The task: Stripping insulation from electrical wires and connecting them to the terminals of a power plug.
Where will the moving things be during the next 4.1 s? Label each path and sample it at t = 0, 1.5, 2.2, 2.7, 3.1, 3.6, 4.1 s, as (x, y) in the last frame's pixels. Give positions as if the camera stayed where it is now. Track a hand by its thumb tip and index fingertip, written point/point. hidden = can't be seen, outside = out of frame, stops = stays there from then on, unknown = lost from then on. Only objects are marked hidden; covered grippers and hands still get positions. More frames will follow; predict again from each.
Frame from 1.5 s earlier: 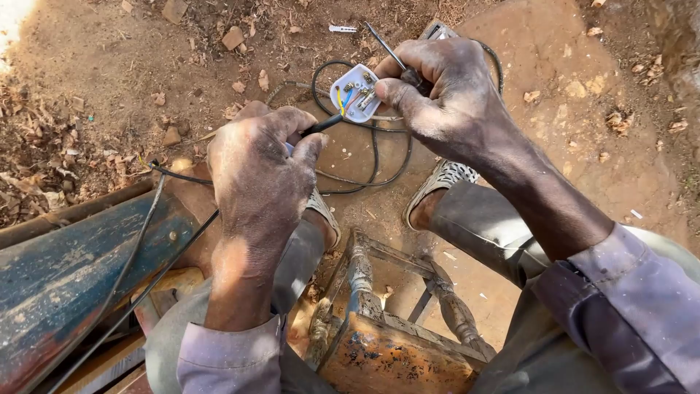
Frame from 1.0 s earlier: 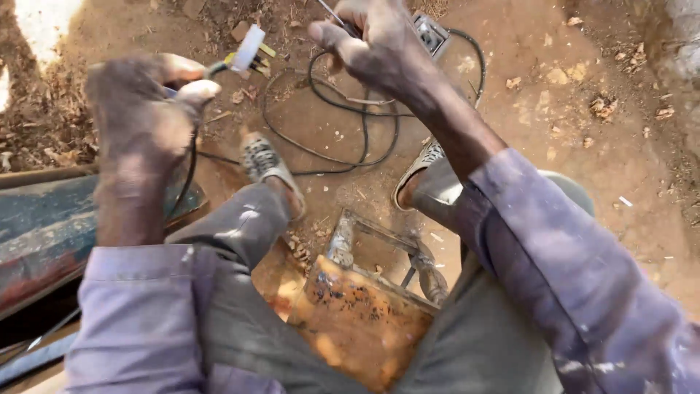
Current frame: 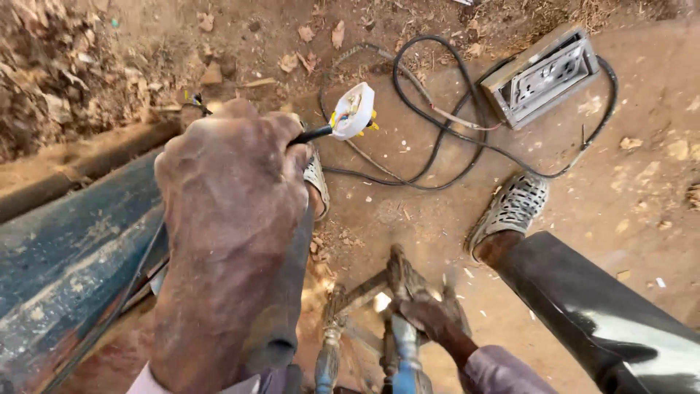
white three-pin plug with black cable: (352, 112) (350, 182) (358, 189) (370, 204) (377, 209) (373, 197) (400, 219)
small screwdriver: hidden hidden hidden (461, 233) (448, 223) (464, 222) (490, 240)
worn wooden stool with blue paint: (388, 345) outside outside (434, 382) stops
left hand: (307, 146)/(292, 149) (299, 203)/(309, 193) (316, 207)/(317, 196) (339, 221)/(324, 236) (347, 235)/(325, 231) (348, 211)/(333, 199) (362, 236)/(358, 228)
right hand: (398, 304)/(408, 320) (452, 331)/(456, 321) (449, 329)/(465, 334) (458, 241)/(450, 242) (441, 232)/(451, 237) (438, 225)/(445, 224) (499, 248)/(502, 234)

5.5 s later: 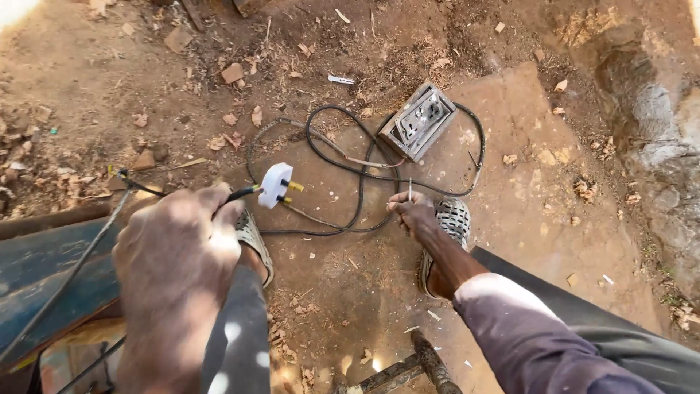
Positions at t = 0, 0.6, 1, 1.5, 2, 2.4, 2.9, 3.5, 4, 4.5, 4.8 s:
white three-pin plug with black cable: (276, 185) (289, 175) (226, 171) (182, 165) (174, 164) (216, 225) (242, 197) (358, 188) (452, 139) (464, 169) (455, 166)
small screwdriver: (410, 195) (391, 205) (348, 227) (294, 245) (290, 257) (163, 299) (184, 284) (425, 195) (470, 170) (479, 188) (474, 190)
left hand: (240, 209)/(226, 199) (270, 203)/(252, 216) (215, 180)/(218, 220) (168, 194)/(178, 183) (163, 196)/(166, 180) (180, 247)/(191, 254) (197, 262)/(203, 262) (356, 245)/(320, 273) (452, 204)/(444, 230) (474, 205)/(440, 185) (467, 190)/(432, 208)
right hand: (391, 205)/(392, 202) (380, 202)/(375, 196) (299, 257)/(305, 240) (258, 283)/(261, 266) (274, 281)/(283, 282) (249, 283)/(256, 285) (242, 281)/(248, 282) (397, 170)/(379, 203) (456, 146)/(406, 158) (459, 173)/(441, 178) (450, 164)/(438, 185)

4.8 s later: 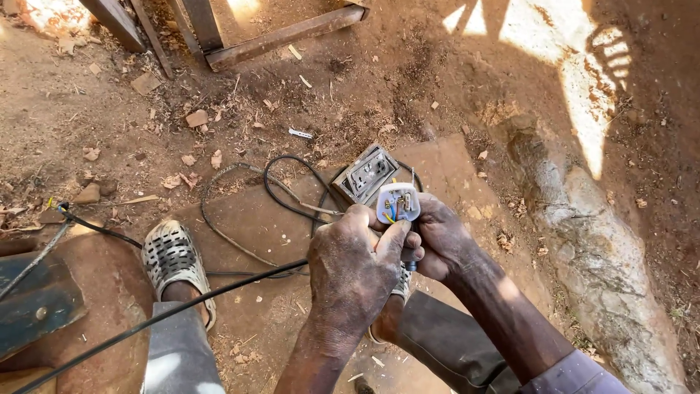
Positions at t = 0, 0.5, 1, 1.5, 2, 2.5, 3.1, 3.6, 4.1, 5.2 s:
white three-pin plug with black cable: (398, 204) (380, 205) (365, 200) (363, 200) (362, 204) (358, 208) (350, 210) (347, 211) (348, 211) (352, 219)
small screwdriver: (413, 224) (401, 222) (416, 209) (414, 211) (412, 218) (409, 215) (406, 214) (409, 209) (397, 217) (396, 215)
left hand: (405, 220)/(379, 235) (388, 222)/(361, 227) (365, 218)/(344, 223) (369, 215)/(344, 222) (367, 220)/(341, 221) (364, 218)/(341, 229) (354, 220)/(334, 236) (352, 225)/(333, 238) (347, 216)/(337, 236) (336, 187)/(345, 247)
right hand: (395, 203)/(386, 219) (381, 201)/(369, 216) (386, 192)/(380, 198) (382, 196)/(373, 198) (383, 205)/(372, 197) (378, 207)/(370, 205) (362, 211)/(356, 200) (361, 218)/(362, 209) (358, 219)/(360, 203) (363, 226)/(360, 212)

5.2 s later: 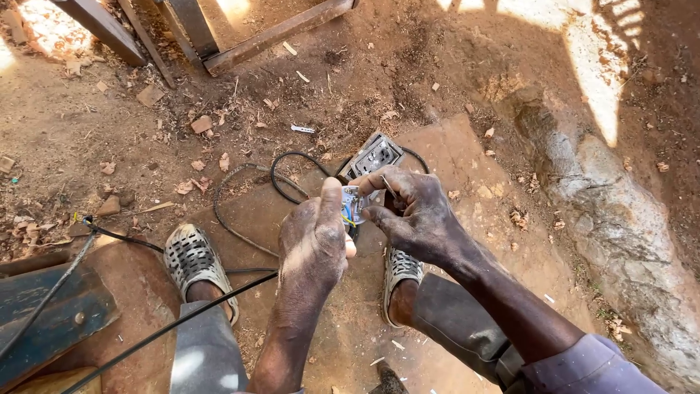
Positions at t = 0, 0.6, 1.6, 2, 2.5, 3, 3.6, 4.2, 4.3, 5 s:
white three-pin plug with black cable: (351, 205) (386, 206) (333, 201) (330, 199) (328, 201) (331, 198) (336, 201) (335, 195) (335, 191) (342, 187)
small screwdriver: (394, 197) hidden (381, 202) (398, 189) (378, 205) (378, 202) (381, 200) (399, 189) (401, 186) (409, 181)
left hand: (331, 175)/(347, 232) (398, 192)/(395, 192) (342, 204)/(329, 221) (327, 193)/(320, 215) (328, 198)/(322, 222) (335, 200)/(325, 225) (338, 203)/(325, 228) (335, 195)/(326, 217) (337, 190)/(323, 214) (328, 181)/(324, 206)
right hand: (363, 211)/(358, 197) (373, 203)/(367, 191) (341, 211)/(342, 194) (351, 199)/(350, 181) (340, 204)/(334, 193) (344, 210)/(344, 196) (344, 208)/(344, 194) (356, 202)/(355, 191) (356, 199)/(355, 187) (360, 189)/(363, 181)

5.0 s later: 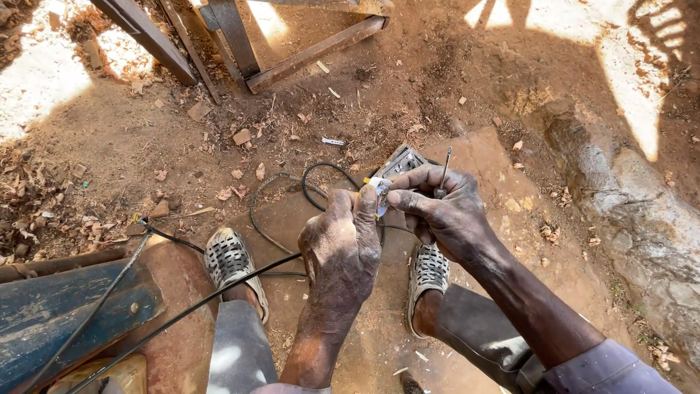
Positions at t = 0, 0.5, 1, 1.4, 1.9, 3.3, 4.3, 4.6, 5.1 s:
small screwdriver: (440, 190) (436, 192) (436, 191) (434, 190) (436, 191) (432, 202) (448, 191) (436, 196) (434, 194)
left hand: (366, 189)/(360, 212) (375, 217)/(364, 218) (373, 215)/(362, 215) (372, 214)/(363, 211) (372, 213)/(365, 213) (375, 212)/(363, 210) (378, 208)/(374, 211) (378, 211)/(374, 217) (376, 214)/(374, 220)
right hand: (393, 197)/(396, 190) (390, 198)/(394, 194) (394, 194)/(393, 194) (393, 195)/(395, 194) (393, 189)/(397, 188) (388, 203)/(392, 206) (405, 187)/(401, 189) (394, 192)/(390, 192) (395, 194)/(392, 197)

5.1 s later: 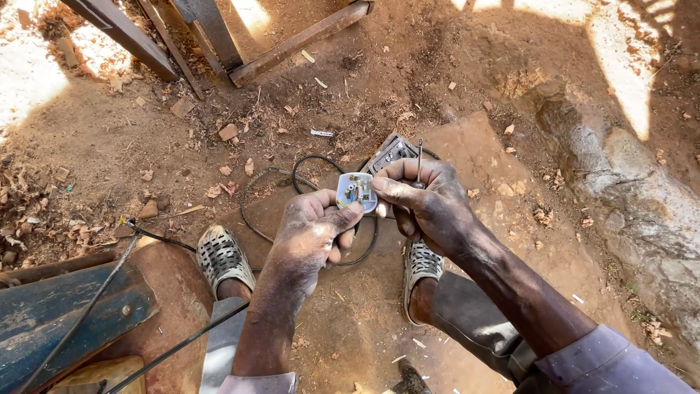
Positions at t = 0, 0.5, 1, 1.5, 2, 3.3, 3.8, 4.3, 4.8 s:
small screwdriver: (418, 183) (413, 183) (407, 187) (406, 188) stops
left hand: (361, 205)/(359, 211) (364, 208)/(359, 212) (357, 210)/(354, 212) (357, 209)/(355, 211) (362, 209)/(354, 211) (359, 216)/(356, 215) (364, 221)/(351, 206) (358, 214)/(353, 203) (356, 213)/(348, 206)
right hand: (379, 184)/(376, 188) (374, 185)/(375, 192) (368, 190)/(370, 195) (369, 191)/(369, 198) (368, 190)/(371, 198) (370, 182)/(365, 194) (372, 189)/(370, 202) stops

